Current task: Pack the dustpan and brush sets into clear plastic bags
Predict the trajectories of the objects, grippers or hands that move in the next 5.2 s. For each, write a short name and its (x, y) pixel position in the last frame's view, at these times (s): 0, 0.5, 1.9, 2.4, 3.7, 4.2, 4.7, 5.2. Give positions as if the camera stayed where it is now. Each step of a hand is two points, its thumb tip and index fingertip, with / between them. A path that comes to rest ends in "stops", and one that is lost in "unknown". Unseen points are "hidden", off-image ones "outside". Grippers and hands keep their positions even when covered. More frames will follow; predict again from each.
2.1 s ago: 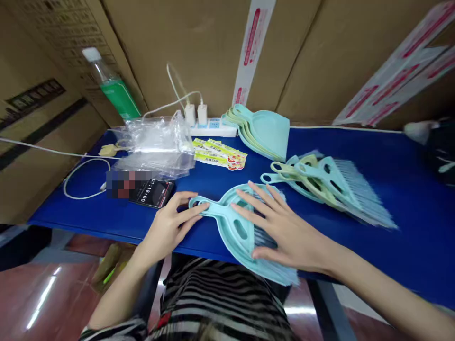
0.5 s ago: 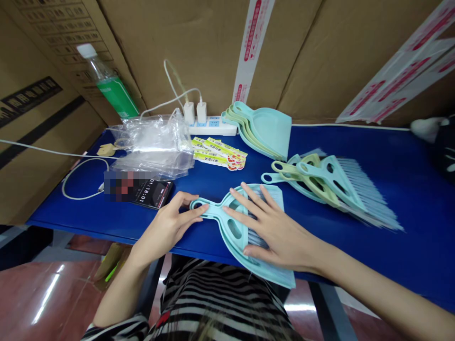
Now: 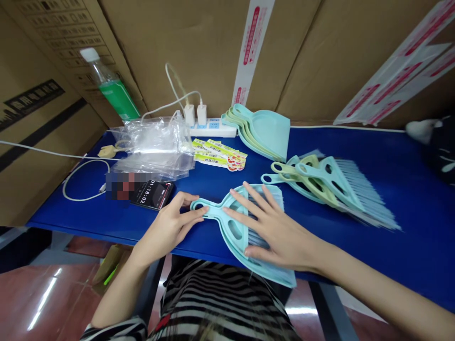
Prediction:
yellow-green printed label card: (222, 153) (222, 153) (270, 208) (269, 224) (266, 230) stops
left hand: (199, 216)/(210, 210) (196, 217)/(208, 210) (196, 217)/(207, 208) (196, 218)/(206, 209) (196, 218)/(206, 210) (172, 188)/(184, 177) (168, 169)/(175, 167) (169, 176)/(179, 176)
right hand: (238, 251)/(221, 209) (251, 160)/(229, 159) (275, 233)/(259, 229) (268, 240)/(266, 199) (275, 233)/(269, 201) (288, 206)/(269, 186) (296, 185)/(270, 177) (269, 212)/(250, 203)

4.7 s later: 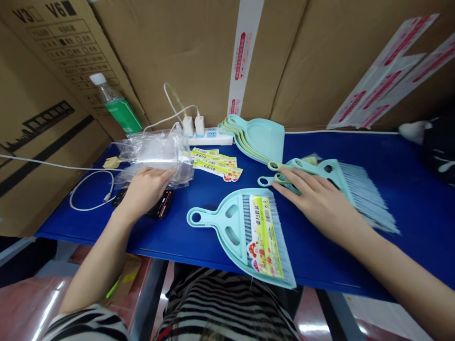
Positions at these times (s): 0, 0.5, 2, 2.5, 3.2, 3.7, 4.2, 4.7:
light blue dustpan and brush set: (247, 232) (247, 232) (251, 231) (265, 230) (272, 228) (277, 228) (286, 235) (294, 243)
yellow-green printed label card: (264, 237) (265, 236) (270, 230) (286, 226) (296, 225) (304, 225) (312, 230) (320, 239)
clear plastic bag: (156, 165) (160, 168) (160, 184) (162, 198) (197, 204) (207, 214) (212, 213) (212, 205)
left hand: (169, 178)/(176, 175) (170, 185)/(180, 184) (150, 205)/(173, 202) (169, 225)/(182, 222) (212, 248)/(223, 242) (221, 265)/(231, 257) (228, 263)/(238, 248) (222, 231)/(215, 242)
right hand: (292, 191)/(267, 183) (266, 218)/(248, 210) (234, 241)/(229, 237) (249, 237)/(244, 233) (254, 233)/(248, 229) (258, 231)/(252, 226) (263, 236)/(258, 232) (270, 242)/(266, 239)

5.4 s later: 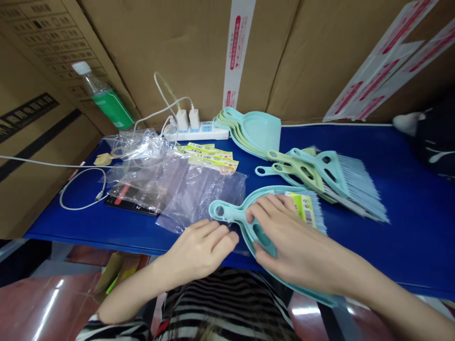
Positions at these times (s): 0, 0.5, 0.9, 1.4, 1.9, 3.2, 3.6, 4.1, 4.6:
light blue dustpan and brush set: (281, 237) (279, 232) (278, 231) (278, 231) (275, 230) (260, 227) (261, 230) (258, 231) (255, 228)
yellow-green printed label card: (304, 232) (300, 229) (299, 229) (298, 228) (297, 229) (278, 234) (279, 238) (273, 240) (270, 238)
clear plastic bag: (158, 183) (156, 183) (154, 184) (145, 172) stops
left hand: (231, 240)/(234, 240) (155, 213)/(173, 204) (144, 207)/(166, 202) (133, 191)/(154, 180) (191, 207)/(193, 187) (209, 210)/(221, 196) (200, 205)/(221, 193) (250, 268)/(244, 269) (244, 269)/(238, 268)
right hand: (257, 236)/(250, 231) (256, 233)/(250, 228) (254, 232)/(250, 227) (254, 232)/(249, 226) (249, 232)/(244, 226) (249, 184)/(236, 186) (247, 187)/(240, 189) (245, 185)/(244, 195) (247, 176)/(255, 191)

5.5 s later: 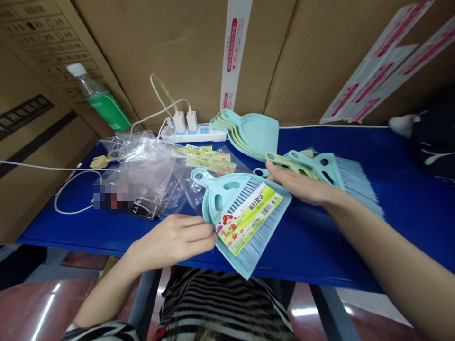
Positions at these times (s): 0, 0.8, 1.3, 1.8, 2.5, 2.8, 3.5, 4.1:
light blue dustpan and brush set: (240, 210) (234, 203) (240, 197) (239, 199) (237, 204) (232, 207) (230, 213) (223, 211)
yellow-green printed label card: (250, 218) (246, 207) (251, 202) (250, 201) (249, 208) (244, 211) (241, 218) (235, 215)
clear plastic bag: (205, 185) (200, 182) (200, 181) (199, 190) (205, 203) (202, 208) (207, 213) (213, 213)
left hand: (208, 240)/(215, 241) (213, 228)/(213, 231) (201, 220)/(212, 216) (216, 232)/(212, 236) (171, 181)/(181, 177) (177, 183)/(179, 180) (179, 187)/(180, 185) (174, 187)/(174, 186)

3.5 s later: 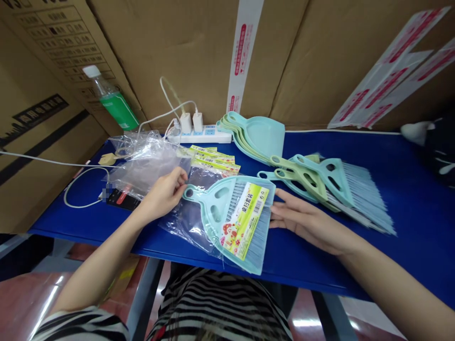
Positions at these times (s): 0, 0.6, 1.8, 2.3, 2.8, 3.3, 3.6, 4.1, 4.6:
light blue dustpan and brush set: (233, 214) (225, 212) (222, 209) (221, 210) (221, 210) (221, 210) (221, 212) stops
yellow-green printed label card: (244, 220) (237, 216) (234, 216) (230, 215) stops
clear plastic bag: (210, 213) (216, 213) (229, 220) (229, 220) (228, 220) (228, 221) (227, 222) stops
right hand: (266, 206)/(248, 185) (264, 208)/(254, 180) (262, 211)/(249, 201) (247, 209)/(235, 191) (248, 210)/(236, 193) (249, 209)/(236, 192) (251, 208)/(236, 192) (254, 209)/(240, 194) (267, 193)/(260, 194)

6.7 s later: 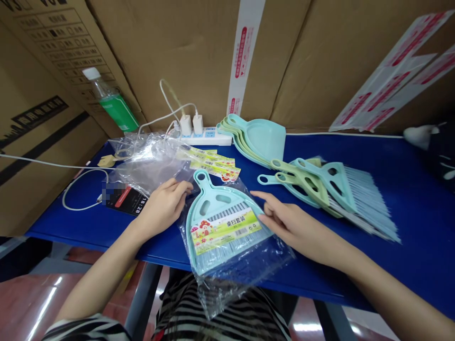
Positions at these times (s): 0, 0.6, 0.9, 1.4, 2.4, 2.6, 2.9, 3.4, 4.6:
light blue dustpan and brush set: (224, 224) (231, 209) (230, 196) (229, 196) (230, 197) (230, 196) (230, 196) (229, 194) (227, 192)
yellow-green printed label card: (226, 230) (235, 214) (231, 203) (229, 202) stops
clear plastic bag: (232, 242) (238, 227) (234, 211) (233, 210) (232, 210) (232, 210) (230, 200) (229, 197) (227, 195)
left hand: (184, 194)/(192, 195) (185, 192)/(189, 188) (194, 203)/(199, 199) (204, 238)/(208, 232) (185, 227)/(199, 234) (198, 234)/(200, 234) (204, 223)/(197, 229) (204, 209)/(203, 217) (212, 212)/(228, 206)
right hand: (259, 214)/(245, 196) (270, 206)/(251, 194) (266, 205)/(253, 201) (259, 221)/(254, 222) (282, 221)/(267, 227) (276, 226)/(268, 230) (263, 225)/(267, 229) (260, 210)/(273, 228) (254, 202)/(245, 204)

